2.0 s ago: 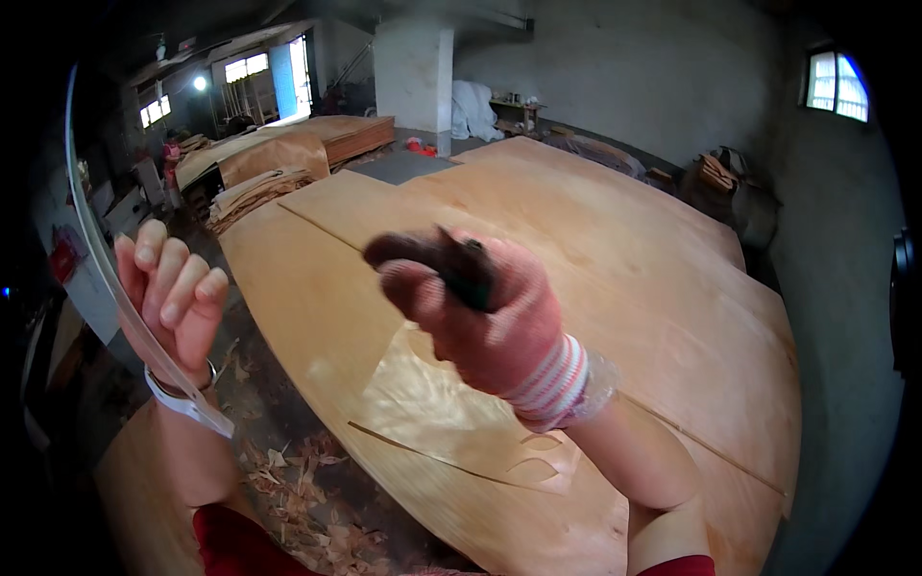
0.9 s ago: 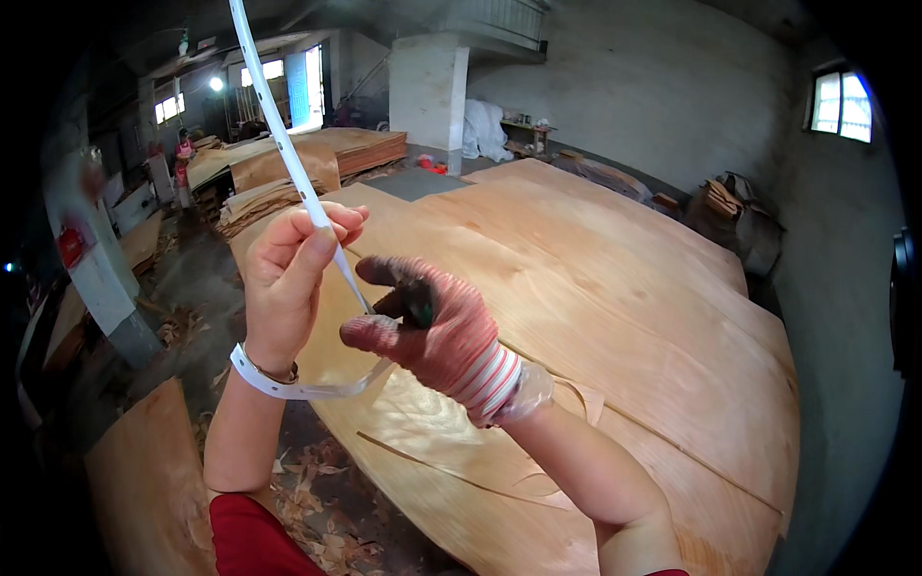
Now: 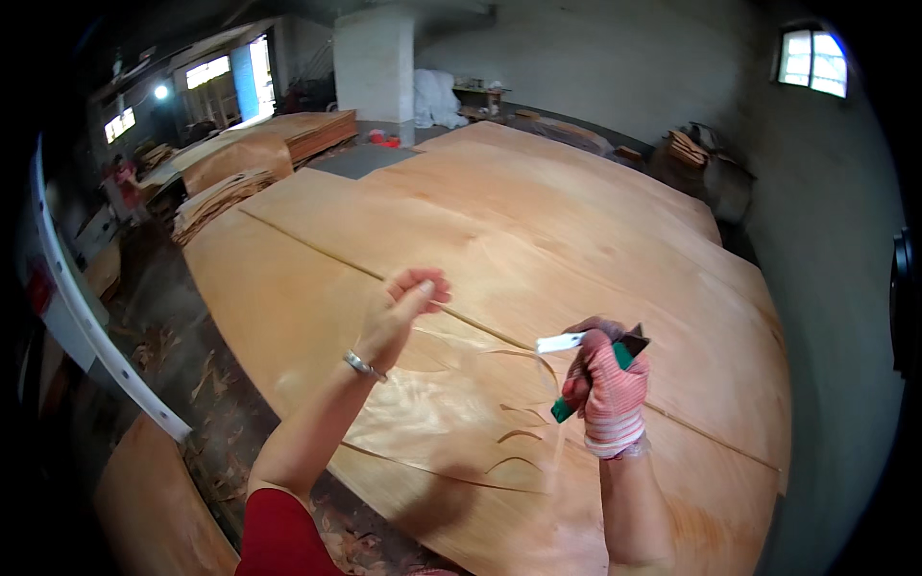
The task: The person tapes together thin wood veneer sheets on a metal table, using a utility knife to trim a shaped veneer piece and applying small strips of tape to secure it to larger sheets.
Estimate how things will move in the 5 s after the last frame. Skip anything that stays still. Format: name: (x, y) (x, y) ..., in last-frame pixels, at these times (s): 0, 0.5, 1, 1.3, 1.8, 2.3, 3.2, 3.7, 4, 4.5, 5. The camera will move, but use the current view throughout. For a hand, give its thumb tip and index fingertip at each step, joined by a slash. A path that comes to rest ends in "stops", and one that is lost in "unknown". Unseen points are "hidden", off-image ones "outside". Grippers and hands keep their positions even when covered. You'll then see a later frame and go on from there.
green utility knife: (599, 372) (658, 442) outside outside (656, 573) (648, 551) (629, 547) (611, 562) (653, 572) (650, 568) (554, 492)
white perforated tape strip: (559, 343) (585, 460) (612, 563) (646, 571) (652, 563) (634, 562) (617, 537) (618, 529) (627, 527) stops
short white tape piece: hidden hidden hidden hidden hidden hidden hidden hidden hidden (613, 564) (582, 556)
left hand: (429, 287)/(440, 279) (575, 470)/(570, 466) (602, 565)/(610, 561) outside/(639, 574) (621, 544)/(633, 539) (625, 545)/(641, 537) (592, 535)/(612, 517) (590, 553)/(614, 532) (584, 554)/(601, 534) (512, 547)/(505, 505) (472, 495)/(487, 470)
right hand: (585, 334)/(576, 334) (623, 433)/(633, 402) outside outside/(649, 569) (647, 570)/outside (641, 549)/(637, 558) (618, 533)/(615, 536) (600, 550)/(606, 541) (651, 555)/(641, 557) (630, 572)/(627, 556) (574, 515)/(579, 463)

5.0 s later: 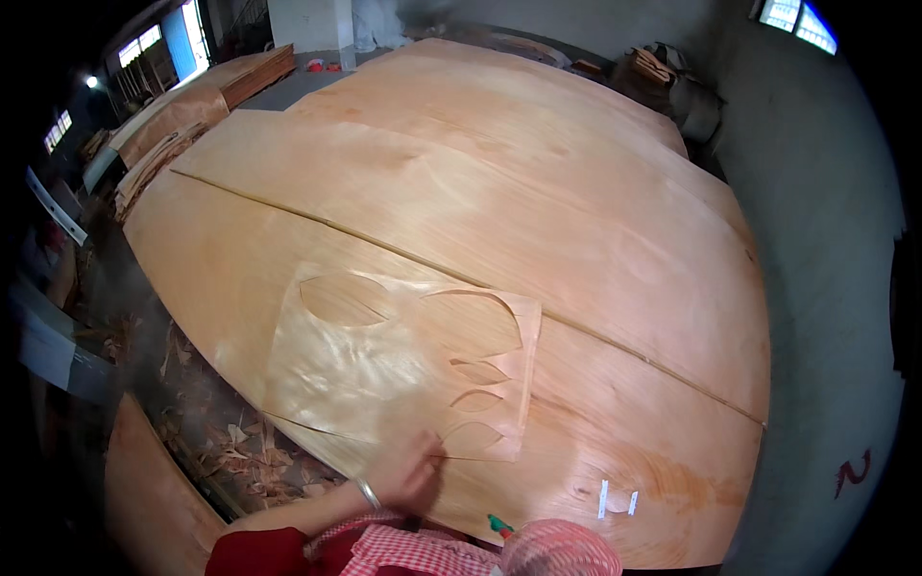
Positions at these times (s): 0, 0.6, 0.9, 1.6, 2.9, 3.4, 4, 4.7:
green utility knife: (501, 528) (356, 473) (517, 458) (582, 434) (519, 405) (509, 407) (508, 379) (546, 366)
veneer piece with leaf-shaped cutouts: (403, 360) (397, 370) (399, 386) (434, 417) (485, 407) (484, 404) (471, 406) (482, 410)
short white tape piece: (550, 545) (476, 551) (416, 549) hidden hidden hidden hidden hidden
left hand: (428, 473)/(440, 444) (378, 345)/(383, 321) (384, 361)/(389, 353) (425, 378)/(426, 374) (479, 382)/(483, 359) (490, 387)/(495, 365) (502, 425)/(510, 400) (505, 423)/(511, 398)
right hand: (529, 546)/(531, 501) (399, 559)/(391, 500) (499, 458)/(519, 418) (559, 423)/(577, 421) (514, 414)/(522, 412) (510, 414)/(518, 415) (524, 390)/(528, 382) (532, 376)/(543, 378)

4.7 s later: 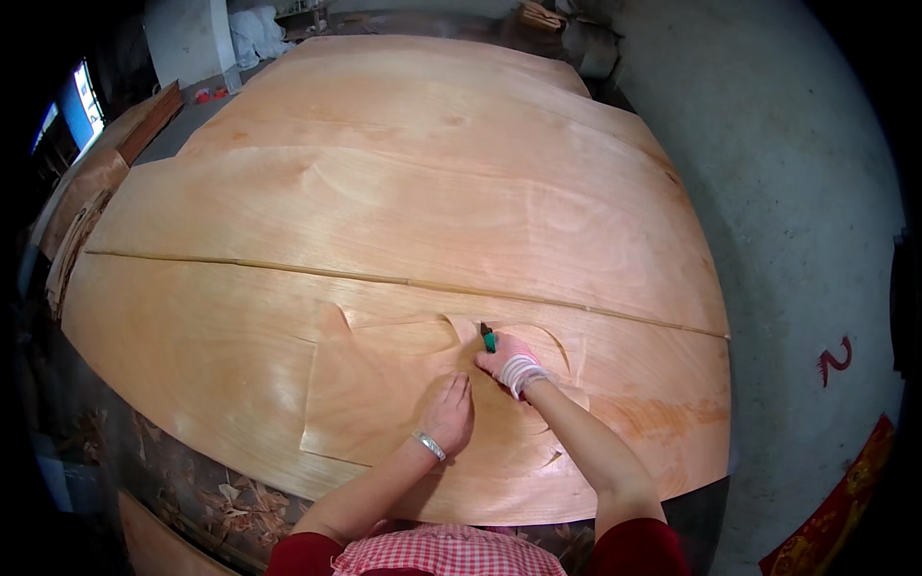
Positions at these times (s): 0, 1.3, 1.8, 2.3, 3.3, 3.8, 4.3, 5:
green utility knife: (490, 341) (488, 497) (513, 412) (512, 425) (465, 403) (537, 436) stops
veneer piece with leaf-shaped cutouts: (439, 403) (331, 203) (347, 213) stops
left hand: (467, 408)/(465, 382) (419, 308)/(421, 303) (463, 396)/(471, 381) (465, 397)/(479, 380) (434, 391)/(445, 370) (433, 392)/(446, 376) (428, 382)/(438, 375) (348, 439)/(335, 406)
right hand: (479, 355)/(491, 354) (524, 568)/(511, 551) (491, 390)/(488, 396) (491, 404)/(491, 418) (445, 378)/(449, 384) (527, 420)/(536, 412) (522, 424)/(529, 413) (531, 432)/(534, 415)

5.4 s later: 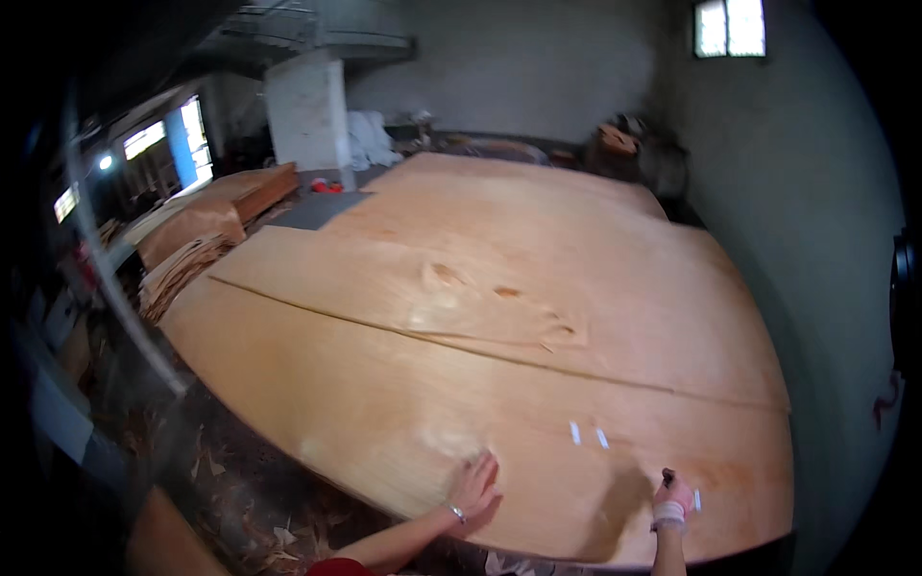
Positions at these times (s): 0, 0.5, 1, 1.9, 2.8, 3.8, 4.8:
green utility knife: (668, 480) (296, 305) (303, 208) (480, 510) (553, 448) (512, 433) (505, 419)
white perforated tape strip: (122, 310) (122, 310) (411, 151) (472, 532) (536, 422) (490, 415) (489, 414)
left hand: (494, 486)/(491, 461) (182, 337)/(181, 274) (254, 129)/(298, 125) (466, 500)/(476, 498) (522, 434)/(531, 423) (475, 446)/(478, 423) (477, 425)/(485, 411)
right hand: (661, 480)/(660, 472) (235, 324)/(310, 184) (257, 184)/(285, 169) (460, 510)/(474, 479) (539, 427)/(538, 438) (493, 419)/(498, 431) (496, 420)/(506, 429)

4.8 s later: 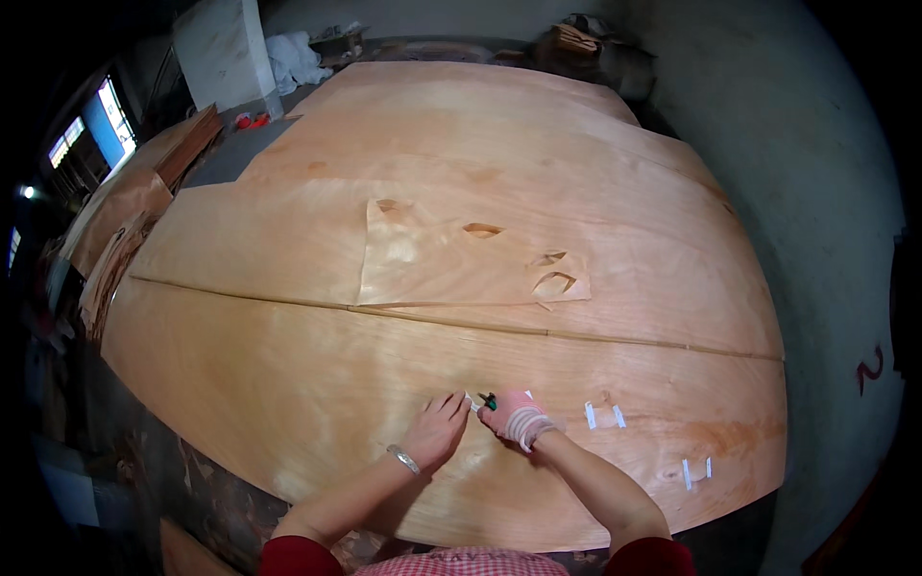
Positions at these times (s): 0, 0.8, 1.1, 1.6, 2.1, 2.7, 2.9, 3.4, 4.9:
green utility knife: (493, 405) (446, 385) (441, 381) (456, 353) (505, 359) (517, 380) (529, 376) (520, 364) hidden
white perforated tape strip: (473, 402) (409, 356) (405, 355) (422, 359) (476, 334) stops
left hand: (461, 421)/(467, 400) (399, 410)/(396, 377) (402, 387)/(402, 364) (402, 376)/(406, 358) (460, 396)/(466, 362) (459, 391)/(462, 360) (459, 386)/(464, 361) (345, 463)/(320, 434) (222, 518)/(231, 512)
right hand: (482, 410)/(495, 415) (421, 364)/(429, 381) (418, 362)/(423, 380) (451, 353)/(458, 360) (483, 337)/(489, 356) (505, 377)/(518, 391) (517, 375)/(531, 385) (512, 365)/(527, 370) unknown

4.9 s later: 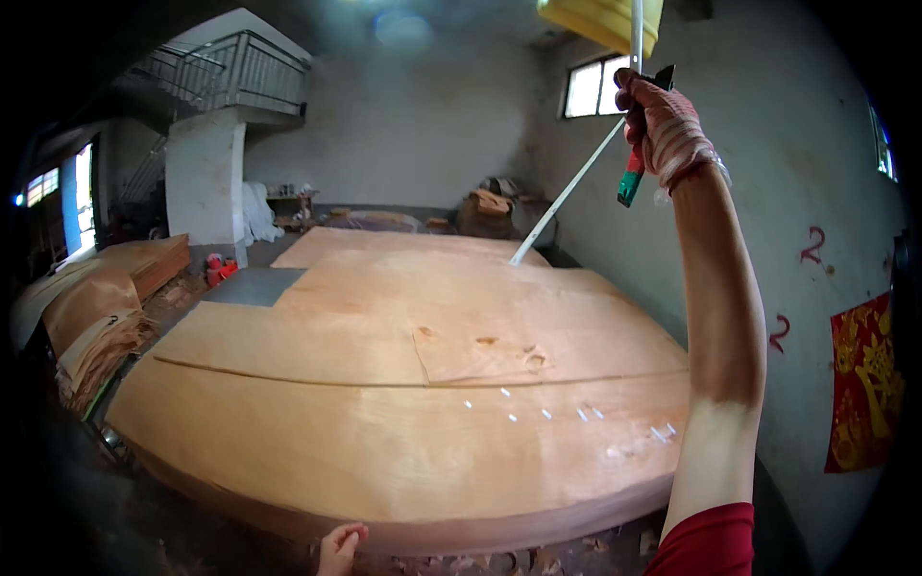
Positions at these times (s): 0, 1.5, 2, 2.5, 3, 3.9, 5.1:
green utility knife: (640, 151) (554, 436) (522, 421) (658, 326) (684, 112) (618, 276) (544, 362)
white perforated tape strip: (573, 184) (520, 445) (499, 448) (611, 346) (662, 182) (586, 314) (605, 135)
left hand: (358, 535)/(365, 529) (474, 415)/(486, 414) (488, 429)/(482, 432) (395, 389)/(402, 392) (384, 388)/(393, 388) (403, 406)/(416, 401) (443, 416)/(455, 408)
right hand: (622, 78)/(618, 84) (533, 443)/(540, 456) (502, 425)/(505, 434) (649, 302)/(643, 286) (665, 66)/(668, 53) (609, 241)/(610, 233) (537, 344)/(528, 339)

